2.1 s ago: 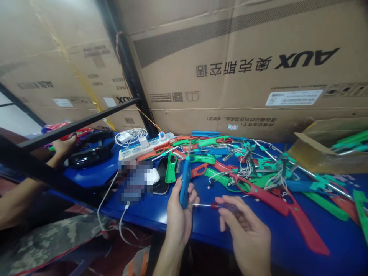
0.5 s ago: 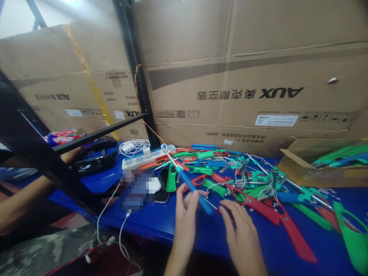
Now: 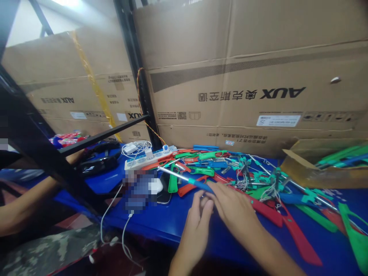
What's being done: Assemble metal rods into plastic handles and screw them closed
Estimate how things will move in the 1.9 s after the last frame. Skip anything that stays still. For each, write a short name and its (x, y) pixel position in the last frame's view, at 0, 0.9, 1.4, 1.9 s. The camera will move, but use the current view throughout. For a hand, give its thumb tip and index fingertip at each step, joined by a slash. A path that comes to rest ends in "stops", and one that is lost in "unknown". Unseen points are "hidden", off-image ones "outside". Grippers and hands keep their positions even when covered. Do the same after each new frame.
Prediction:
blue long-neck lighter: (195, 182) (228, 158) (254, 148) hidden
small clear-handled screwdriver: (205, 198) (222, 212) (221, 207) (219, 209)
left hand: (211, 200)/(209, 191) (210, 195)/(207, 187) (218, 193)/(213, 192) (213, 194)/(213, 197)
right hand: (214, 192)/(206, 185) (234, 165)/(235, 162) (264, 151)/(255, 151) unknown

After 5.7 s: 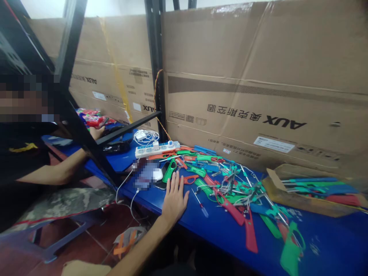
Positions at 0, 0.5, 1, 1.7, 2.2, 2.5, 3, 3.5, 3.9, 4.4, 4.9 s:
green plastic handle shell: (197, 170) (197, 170) (198, 171) (195, 168) (199, 209) (205, 209) (204, 205) (200, 204) stops
metal rod with teal collar and wired igniter: hidden hidden hidden hidden hidden hidden hidden (235, 165) (241, 163) (250, 159) (246, 163)
left hand: (187, 190)/(183, 176) (186, 189)/(182, 176) (197, 172)/(197, 169) (202, 169)/(202, 164) (200, 212)/(203, 208) (205, 210)/(207, 204) (201, 198)/(203, 196) (208, 168)/(211, 168) (208, 172)/(211, 172) (211, 176)/(215, 176) (218, 180)/(223, 177)

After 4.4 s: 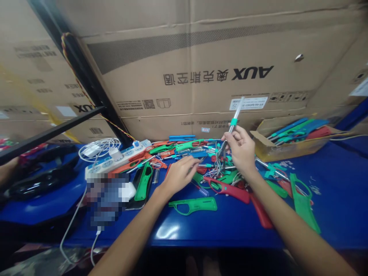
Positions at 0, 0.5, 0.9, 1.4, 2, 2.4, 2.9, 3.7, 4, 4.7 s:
metal rod with teal collar and wired igniter: (233, 125) (231, 129) (231, 128) (235, 128) (232, 128) (223, 136) (234, 131) (240, 142) (239, 142) (243, 137)
left hand: (197, 164)/(202, 163) (205, 166)/(210, 160) (219, 181)/(223, 176) (219, 178)/(217, 182) (208, 168)/(204, 178) (204, 163)/(201, 173) (203, 163)/(203, 171) (199, 162)/(202, 170) (201, 164)/(201, 173) (197, 163)/(197, 169)
right hand: (225, 133)/(227, 125) (218, 139)/(218, 132) (220, 136)/(220, 131) (222, 135)/(224, 130) (221, 134)/(221, 132) (211, 143)/(210, 145) (220, 136)/(220, 139) (219, 139)/(218, 141) (217, 141)/(216, 142) (231, 128)/(222, 141)

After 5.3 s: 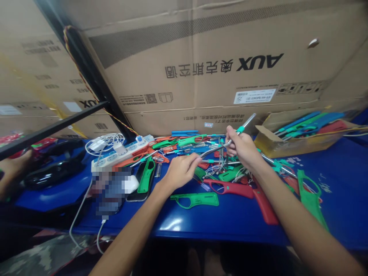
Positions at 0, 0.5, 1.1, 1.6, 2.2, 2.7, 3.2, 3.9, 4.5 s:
metal rod with teal collar and wired igniter: (240, 130) (235, 132) (232, 131) (234, 130) (233, 133) (234, 135) (227, 136) (228, 135) (222, 136)
left hand: (199, 159)/(198, 165) (196, 155)/(197, 160) (200, 156)/(200, 151) (198, 153)/(204, 157) (196, 151)/(200, 154) (195, 152)/(197, 151) (195, 151)/(195, 158) (194, 148)/(194, 149) (195, 150)/(198, 151)
right hand: (226, 126)/(229, 141) (216, 137)/(216, 140) (215, 135)/(215, 144) (217, 135)/(218, 142) (213, 138)/(212, 143) (213, 139)/(212, 144) (209, 143)/(209, 142) (214, 137)/(212, 142) (208, 143)/(208, 142)

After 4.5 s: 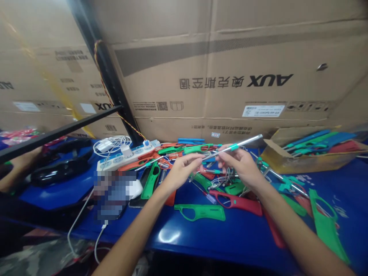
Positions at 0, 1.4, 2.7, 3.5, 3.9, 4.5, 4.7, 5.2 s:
metal rod with teal collar and wired igniter: (233, 147) (227, 149) (223, 153) (222, 155) (224, 152) (221, 151) (223, 150) (200, 158)
left hand: (205, 160)/(207, 160) (207, 163)/(207, 161) (207, 170)/(208, 170) (209, 165)/(206, 172) (209, 165)/(209, 169) (210, 167)/(207, 171) (209, 165)/(207, 172) (205, 169)/(199, 142)
right hand: (219, 153)/(218, 152) (213, 156)/(212, 156) (211, 162)/(209, 161) (209, 162)/(208, 162) (211, 160)/(210, 159) (209, 161)/(208, 164) (210, 159)/(204, 161) (203, 168)/(202, 169)

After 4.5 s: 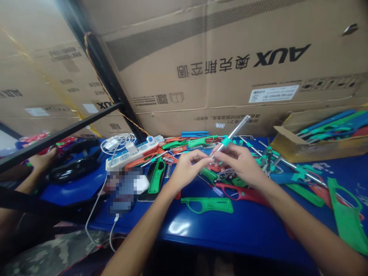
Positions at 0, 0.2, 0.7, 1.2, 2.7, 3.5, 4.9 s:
metal rod with teal collar and wired igniter: (226, 142) (228, 140) (204, 150) (202, 151) (184, 199) (177, 201) (177, 205)
left hand: (215, 159)/(211, 163) (214, 157)/(212, 164) (210, 161)/(201, 133) (204, 156)/(195, 136) (187, 203)/(189, 203) (184, 206)/(190, 200) (183, 208)/(187, 204)
right hand: (214, 153)/(212, 156) (214, 151)/(208, 153) (207, 160)/(206, 161) (212, 157)/(207, 157) (218, 210)/(211, 204) (215, 212)/(211, 208) (218, 211)/(214, 212)

